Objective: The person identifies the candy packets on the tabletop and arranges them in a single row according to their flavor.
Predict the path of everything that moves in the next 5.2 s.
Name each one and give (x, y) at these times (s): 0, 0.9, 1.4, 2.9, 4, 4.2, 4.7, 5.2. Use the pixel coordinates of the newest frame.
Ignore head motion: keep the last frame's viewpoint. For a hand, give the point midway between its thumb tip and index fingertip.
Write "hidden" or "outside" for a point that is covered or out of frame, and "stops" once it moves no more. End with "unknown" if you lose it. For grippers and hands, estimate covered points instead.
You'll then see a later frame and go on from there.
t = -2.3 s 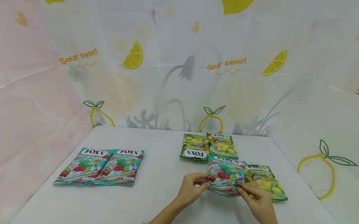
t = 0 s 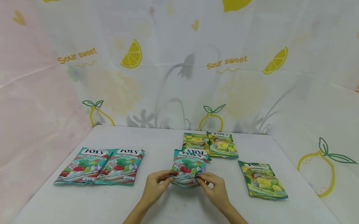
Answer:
teal Fox's mint candy packet: (188, 169) (177, 166) (171, 165) (159, 165) (156, 166) stops
left hand: (170, 176) (159, 172) (153, 172) (140, 170) (136, 172) (136, 172) (135, 174) (134, 177)
right hand: (194, 179) (183, 175) (176, 173) (163, 170) (162, 175) (162, 177) (162, 181) (163, 181)

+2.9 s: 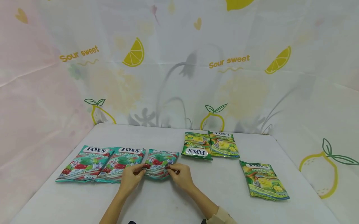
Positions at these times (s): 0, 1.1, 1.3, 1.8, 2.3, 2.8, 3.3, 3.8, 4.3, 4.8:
left hand: (141, 169) (137, 170) (137, 170) (136, 173) (135, 175) (135, 177) (138, 173) (152, 171) (165, 168) (173, 160)
right hand: (164, 169) (163, 174) (163, 176) (163, 179) (164, 180) (165, 182) (166, 184) (175, 177) (188, 172) (199, 167)

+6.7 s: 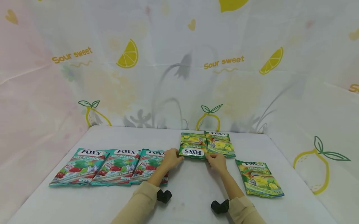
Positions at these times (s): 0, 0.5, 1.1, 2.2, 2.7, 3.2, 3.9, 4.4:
green Fox's lemon candy packet: (193, 146) (193, 147) (194, 149) (193, 154) (194, 156) (192, 159) (189, 164) (186, 166)
left hand: (178, 156) (178, 156) (179, 155) (178, 161) (178, 164) (177, 169) (173, 174) (170, 175)
right hand: (204, 157) (202, 159) (202, 158) (202, 162) (203, 165) (202, 168) (198, 174) (194, 175)

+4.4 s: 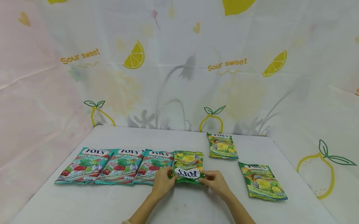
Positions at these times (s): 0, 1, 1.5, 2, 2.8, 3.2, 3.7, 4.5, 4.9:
left hand: (173, 176) (171, 177) (170, 180) (169, 180) (173, 179) (180, 178) (187, 176) (200, 164) (203, 158)
right hand: (197, 176) (198, 179) (200, 186) (201, 187) (203, 184) (204, 183) (207, 178) (220, 166) (225, 159)

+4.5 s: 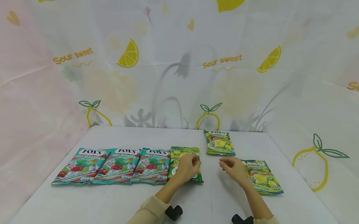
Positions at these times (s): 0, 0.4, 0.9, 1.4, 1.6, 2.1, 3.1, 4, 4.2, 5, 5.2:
green Fox's lemon candy packet: (219, 143) (219, 143) (219, 143) (219, 143) (219, 143) (219, 142) (219, 147) (219, 150) (219, 151) (219, 160) (219, 162)
left hand: (197, 161) (200, 155) (201, 148) (202, 148) (203, 148) (206, 150) (206, 152) (207, 156) (207, 158) (207, 168) (207, 171)
right hand: (217, 162) (222, 156) (226, 150) (228, 148) (229, 148) (230, 149) (227, 152) (229, 155) (229, 157) (230, 167) (229, 169)

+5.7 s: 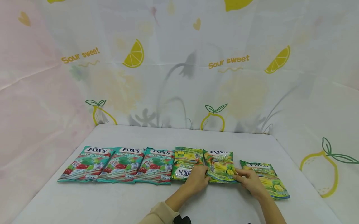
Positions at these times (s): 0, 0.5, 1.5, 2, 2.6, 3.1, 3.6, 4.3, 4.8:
left hand: (207, 178) (207, 179) (209, 180) (207, 183) (213, 177) (235, 178) (242, 178) (246, 189) (252, 194)
right hand: (231, 173) (232, 174) (234, 180) (233, 183) (236, 179) (253, 178) (269, 178) (283, 184) unknown

